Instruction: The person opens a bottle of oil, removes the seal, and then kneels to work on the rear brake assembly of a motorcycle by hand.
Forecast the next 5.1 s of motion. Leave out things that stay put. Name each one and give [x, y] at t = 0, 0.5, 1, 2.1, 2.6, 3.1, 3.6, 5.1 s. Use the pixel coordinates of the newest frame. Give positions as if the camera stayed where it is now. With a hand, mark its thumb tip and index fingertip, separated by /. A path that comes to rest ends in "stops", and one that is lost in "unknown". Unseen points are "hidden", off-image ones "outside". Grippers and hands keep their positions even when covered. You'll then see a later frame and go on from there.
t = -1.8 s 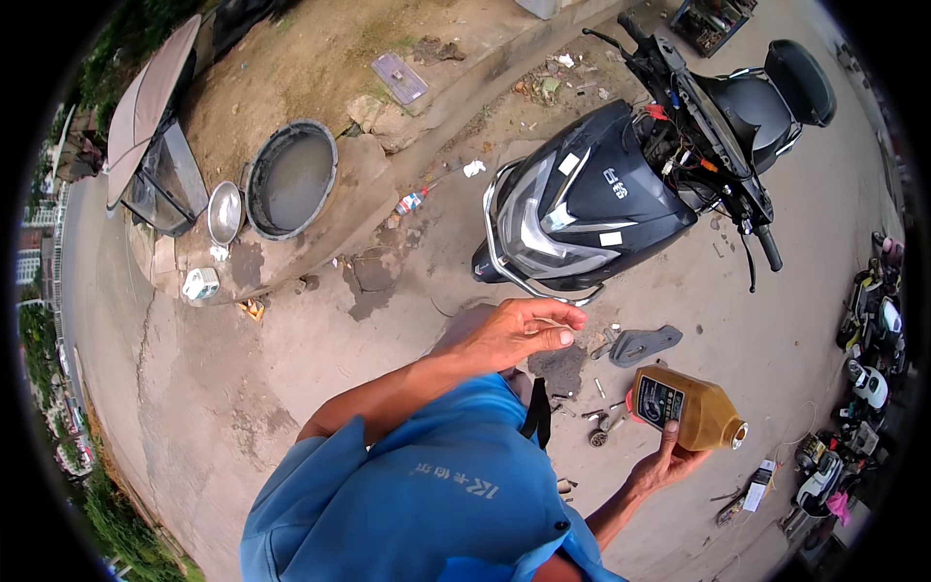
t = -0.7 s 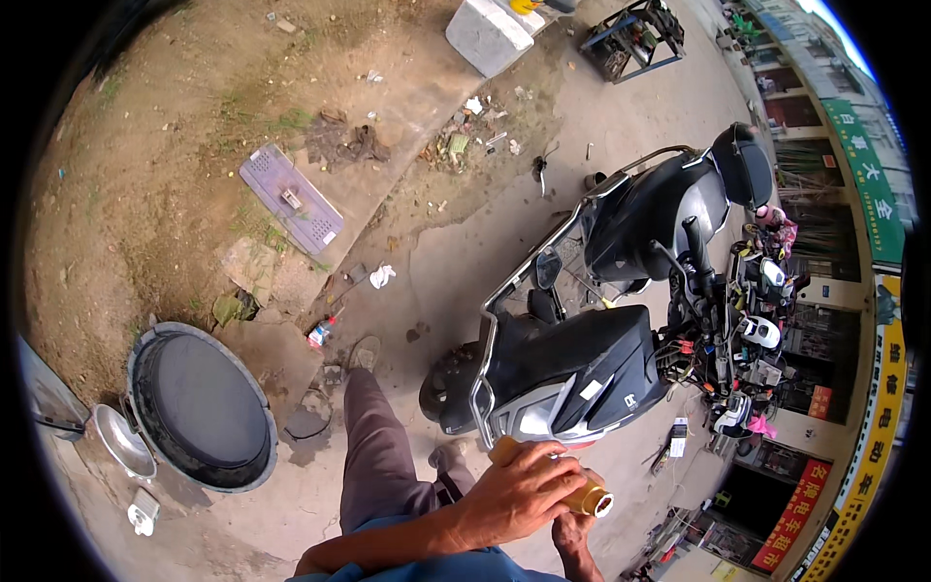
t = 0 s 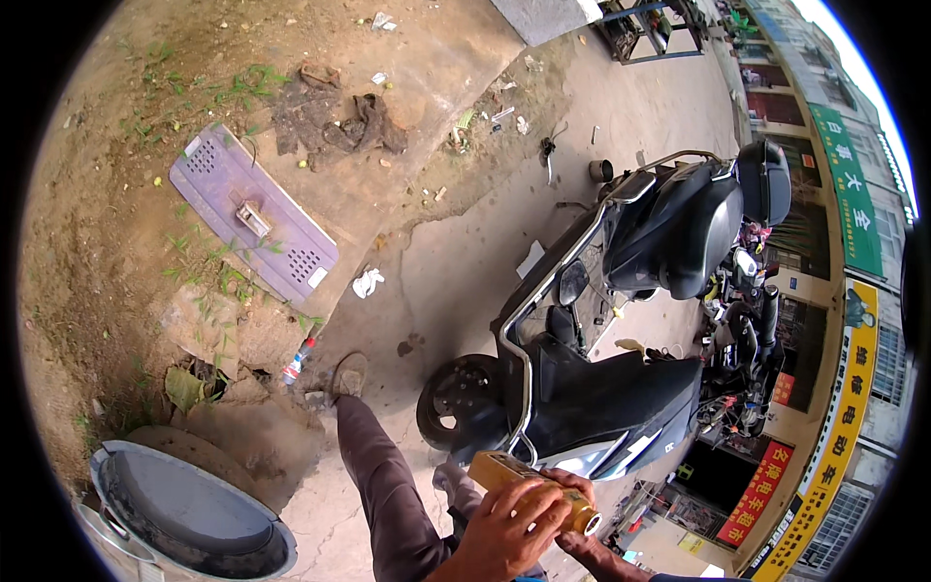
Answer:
gold plastic oil bottle: [534, 489] [569, 495] [636, 454] [636, 290] [637, 284] [646, 288] [698, 431] [655, 545]
left hand: [556, 528]/[568, 504] [600, 540]/[618, 511] [657, 497]/[686, 463] [690, 298]/[695, 277] [695, 288]/[699, 269] [702, 298]/[705, 278] [709, 465]/[737, 436] [660, 553]/[671, 539]
right hand: [553, 538]/[566, 481] [586, 546]/[593, 478] [616, 487]/[637, 451] [632, 351]/[640, 329] [630, 349]/[642, 325] [641, 346]/[650, 325] [663, 468]/[685, 431] [634, 552]/[654, 534]

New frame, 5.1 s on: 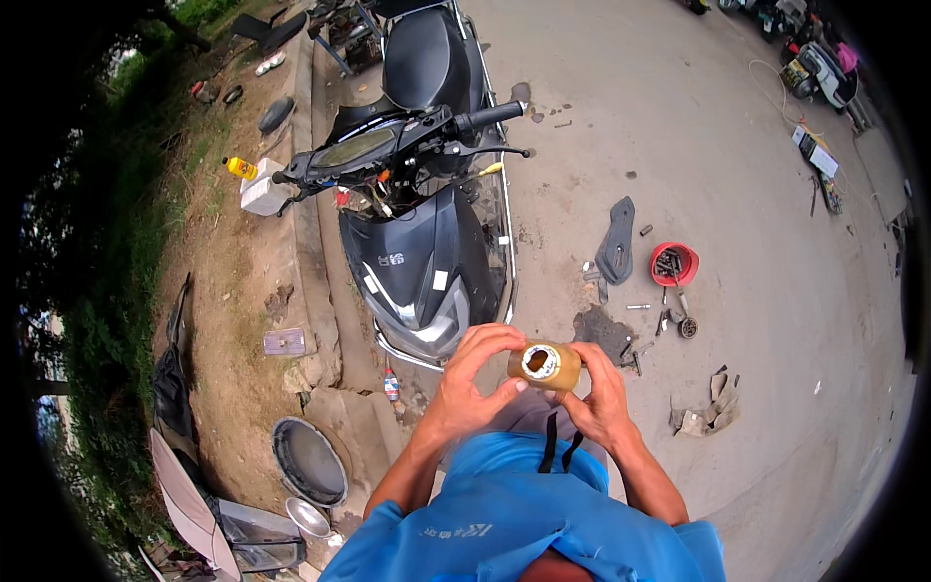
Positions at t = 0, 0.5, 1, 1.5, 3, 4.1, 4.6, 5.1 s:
gold plastic oil bottle: [544, 368] [528, 301] [485, 244] [460, 217] [448, 230] stops
left hand: [525, 382]/[520, 345] [510, 310]/[499, 274] [470, 237]/[454, 213] [434, 201]/[425, 194] [425, 198]/[422, 199] unknown
right hand: [550, 394]/[567, 346] [537, 340]/[550, 283] [500, 274]/[507, 225] [470, 230]/[467, 195] [454, 228]/[457, 213] [451, 228]/[455, 213] [450, 222]/[457, 216] [447, 221]/[456, 217]

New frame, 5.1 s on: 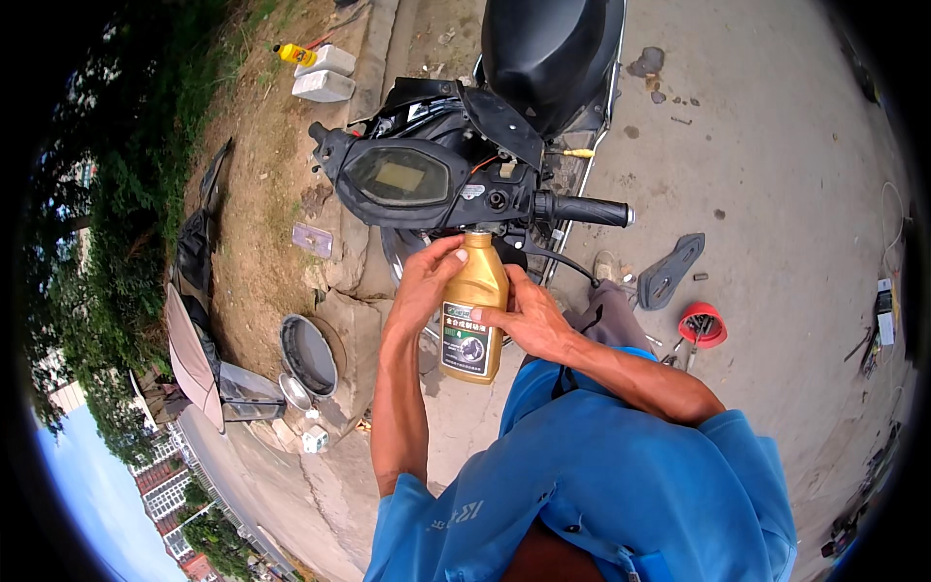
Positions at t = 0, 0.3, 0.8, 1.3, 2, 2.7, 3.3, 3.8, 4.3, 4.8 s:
gold plastic oil bottle: [474, 307] [474, 307] [474, 307] [484, 294] [688, 269] [821, 64] hidden hidden hidden outside
left hand: [463, 253]/[470, 240] [464, 252]/[470, 240] [463, 253]/[468, 241] [461, 267]/[463, 246] [500, 360]/[484, 315] [695, 71]/[668, 48] outside unknown
right hand: [476, 314]/[495, 282] [476, 315]/[494, 282] [475, 315]/[495, 284] [487, 314]/[502, 264] [678, 305]/[720, 254] [823, 72]/[836, 72] unknown

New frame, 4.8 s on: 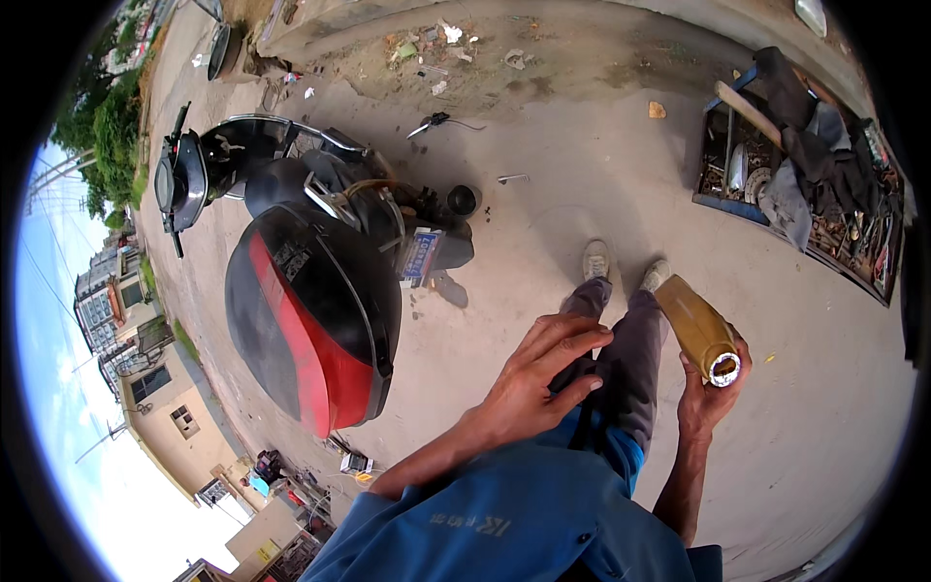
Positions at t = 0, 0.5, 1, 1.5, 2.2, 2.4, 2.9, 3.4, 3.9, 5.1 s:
gold plastic oil bottle: [698, 329] [711, 230] [716, 222] [708, 234] [509, 394] [424, 442] [289, 423] [236, 350] [203, 319] [170, 225]
left hand: [592, 380]/[610, 334] [657, 334]/[651, 279] [679, 337]/[667, 283] [667, 351]/[656, 299] [483, 469]/[455, 453] [426, 493]/[399, 485] [321, 457]/[308, 452] [256, 395]/[242, 388] [201, 342]/[190, 333] [165, 222]/[165, 211]
right hand: [685, 351]/[731, 331] [725, 254]/[740, 207] [733, 245]/[742, 196] [724, 257]/[733, 209] [536, 400]/[512, 384] [442, 444]/[413, 427] [299, 431]/[284, 407] [242, 360]/[232, 335] [205, 330]/[202, 306] [173, 233]/[182, 218]

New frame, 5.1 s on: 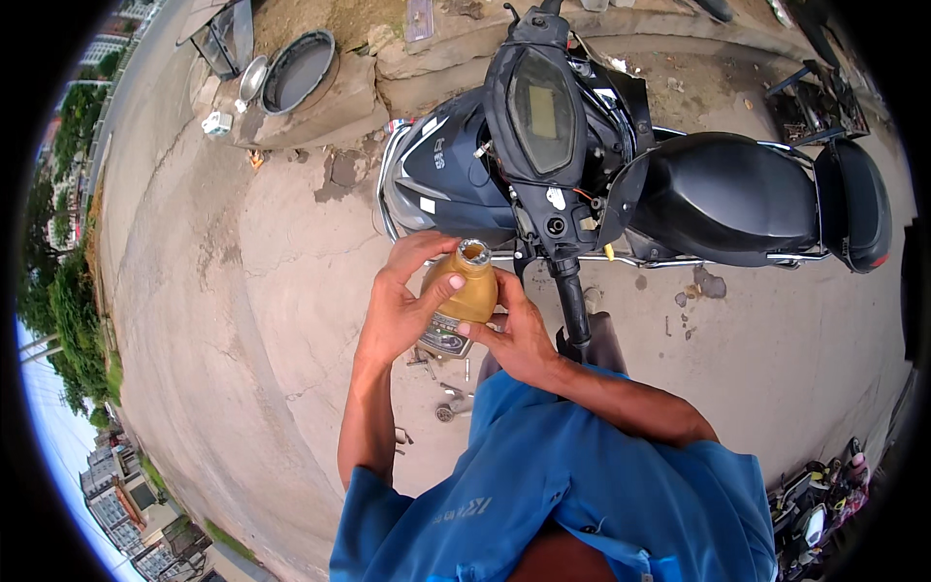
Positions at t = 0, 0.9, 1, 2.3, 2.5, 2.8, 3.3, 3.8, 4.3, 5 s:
gold plastic oil bottle: [458, 298] [445, 256] [447, 254] [450, 227] [449, 228] [448, 228] [444, 228] [442, 227] stops
left hand: [464, 279]/[457, 245] [460, 222]/[467, 204] [464, 221]/[472, 204] [498, 207]/[507, 200] [499, 205]/[507, 199] [499, 206]/[507, 198] [498, 204]/[505, 194] [498, 201]/[503, 193] stops
right hand: [463, 325]/[484, 273] [434, 278]/[479, 243] [435, 276]/[480, 243] [438, 241]/[483, 233] [437, 240]/[483, 232] [437, 239]/[481, 230] [435, 238]/[476, 230] [433, 236]/[472, 229] [433, 236]/[469, 228] [430, 234]/[461, 227]

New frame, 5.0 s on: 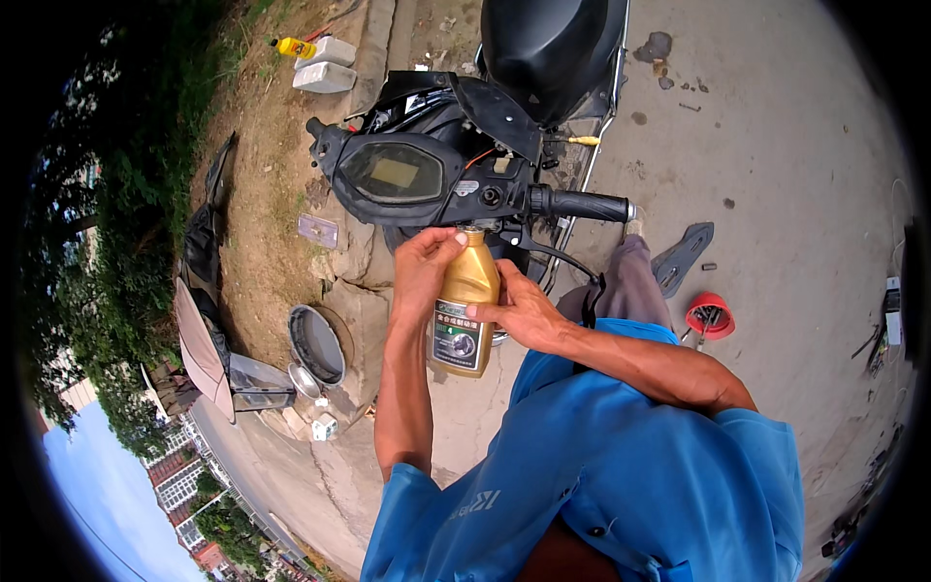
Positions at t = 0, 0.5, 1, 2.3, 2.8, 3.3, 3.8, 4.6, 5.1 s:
gold plastic oil bottle: [465, 303] [465, 302] [464, 302] [551, 308] [546, 229] stops
left hand: [461, 234]/[463, 235] [460, 234]/[462, 234] [460, 234]/[461, 235] [486, 331]/[483, 306] [482, 339]/[483, 323] stops
right hand: [471, 311]/[484, 280] [470, 311]/[483, 282] [470, 313]/[482, 283] [562, 329]/[562, 290] [561, 247]/[564, 218] [559, 246]/[562, 220] [560, 244]/[559, 216] stops

